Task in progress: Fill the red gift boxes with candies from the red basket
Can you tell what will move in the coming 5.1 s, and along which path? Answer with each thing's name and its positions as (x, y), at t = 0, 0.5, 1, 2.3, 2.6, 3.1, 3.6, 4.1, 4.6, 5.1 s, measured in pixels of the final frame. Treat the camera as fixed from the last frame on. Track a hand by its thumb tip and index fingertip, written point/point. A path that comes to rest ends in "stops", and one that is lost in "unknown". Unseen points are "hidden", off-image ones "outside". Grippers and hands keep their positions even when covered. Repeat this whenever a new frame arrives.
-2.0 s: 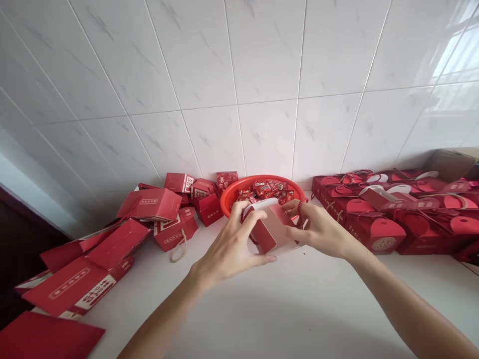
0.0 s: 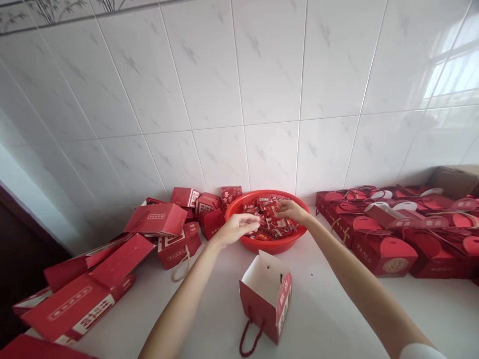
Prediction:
handful of red wrapped candies: (275, 209) (285, 204) (283, 205) (287, 205) (287, 204) (283, 209) (290, 207) (291, 207) (297, 205) (289, 203)
left hand: (263, 226)/(262, 221) (271, 211)/(266, 212) (265, 209)/(261, 211) (270, 226)/(271, 219) (271, 208)/(267, 207) (266, 210)/(266, 203) (277, 241)/(279, 236) (284, 236)/(285, 235) (280, 215)/(280, 219) (278, 200)/(275, 207)
right hand: (272, 218)/(280, 211) (281, 206)/(284, 205) (279, 209)/(283, 205) (281, 206)/(284, 206) (280, 206)/(283, 206) (276, 212)/(278, 206) (284, 203)/(289, 204) (289, 200)/(292, 199) (297, 196)/(299, 198) (289, 197)/(292, 197)

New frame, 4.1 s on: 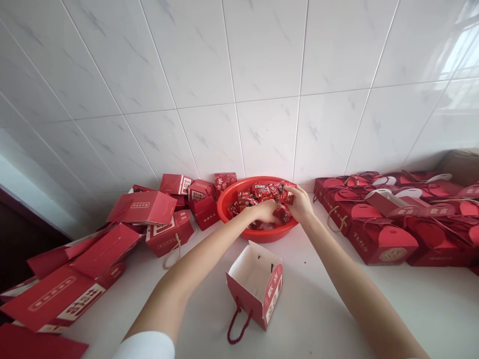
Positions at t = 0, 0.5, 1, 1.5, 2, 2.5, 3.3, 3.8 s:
left hand: (277, 225)/(279, 223) (274, 203)/(273, 207) (271, 187)/(267, 195) (270, 230)/(273, 225) (265, 207)/(260, 214) (274, 225)/(280, 228) (264, 198)/(267, 206) (257, 207)/(252, 219)
right hand: (283, 187)/(286, 187) (292, 183)/(294, 186) (283, 184)/(287, 184) (290, 181)/(293, 183) (289, 181)/(293, 183) (288, 181)/(292, 183) (287, 181)/(291, 183) (273, 189)/(272, 190)

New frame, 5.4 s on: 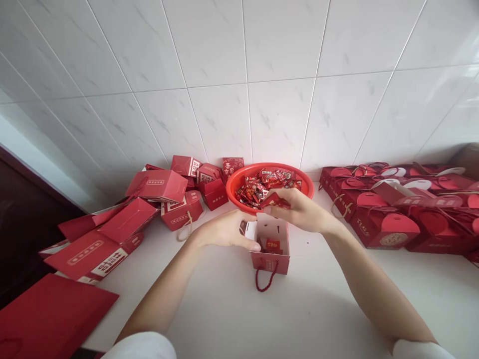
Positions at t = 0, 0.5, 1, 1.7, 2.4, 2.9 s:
red gift box with cord handles: (270, 246) (273, 247) (275, 248) (281, 256) stops
handful of red wrapped candies: (273, 200) (268, 243) (268, 243) hidden hidden hidden
right hand: (265, 209)/(274, 215) (274, 205)/(269, 205) (293, 255)/(300, 246) (296, 239)/(300, 226) (303, 232)/(308, 244) (299, 243)/(301, 248)

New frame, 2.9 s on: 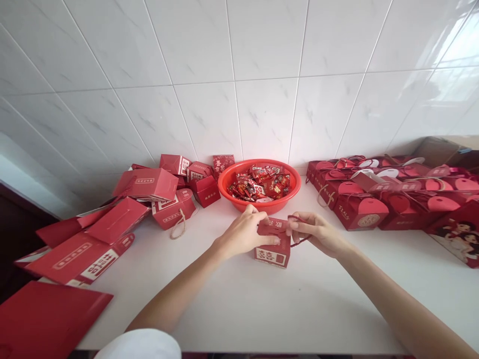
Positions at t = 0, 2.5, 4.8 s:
red gift box with cord handles: (272, 242) (422, 228) (422, 228)
red gift box with cord handles: (146, 184) (152, 185) (262, 245)
left hand: (281, 241)/(269, 229) (154, 161)/(140, 168) unknown
right hand: (287, 227)/(289, 232) (388, 191)/(389, 192) unknown

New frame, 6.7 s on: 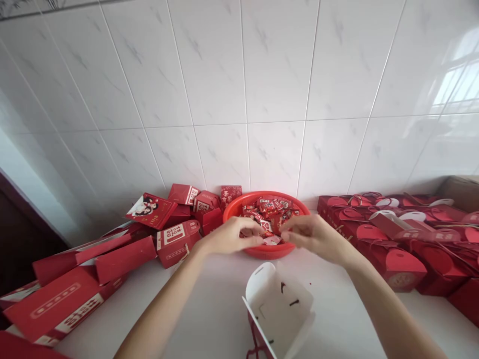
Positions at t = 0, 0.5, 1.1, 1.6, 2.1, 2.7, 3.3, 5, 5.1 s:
handful of red wrapped candies: hidden (281, 212) (274, 208) (287, 207) (287, 206) (287, 208) (280, 211) (292, 207) (292, 207)
left hand: (262, 243)/(265, 237) (253, 222)/(258, 215) (282, 217)/(266, 222) (260, 209)/(264, 211) (259, 218)/(264, 214) (261, 241)/(273, 237) (276, 214)/(274, 214) unknown
right hand: (280, 235)/(280, 240) (279, 208)/(278, 209) (272, 210)/(273, 212) (288, 200)/(289, 201) (289, 200)/(290, 202) (288, 200)/(290, 203) (280, 205)/(280, 206) (293, 199)/(296, 201) (293, 199)/(296, 201)

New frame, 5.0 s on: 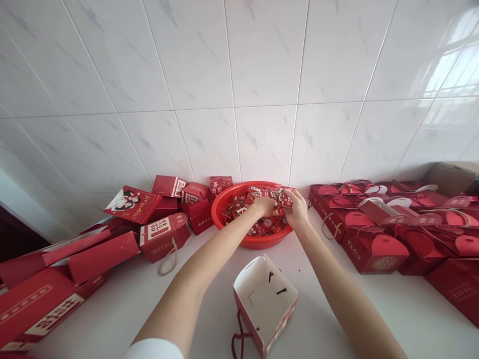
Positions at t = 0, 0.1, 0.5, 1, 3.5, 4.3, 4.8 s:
red gift box with cord handles: (265, 304) (265, 304) (265, 304) (265, 304) (259, 288) stops
red candy packet: hidden hidden (268, 198) (267, 266) hidden hidden hidden
right hand: (283, 189)/(286, 191) (283, 189)/(286, 192) (285, 188)/(287, 190) (281, 190)/(281, 192) (279, 295)/(279, 292) (268, 285)/(277, 265) (276, 272)/(274, 274)

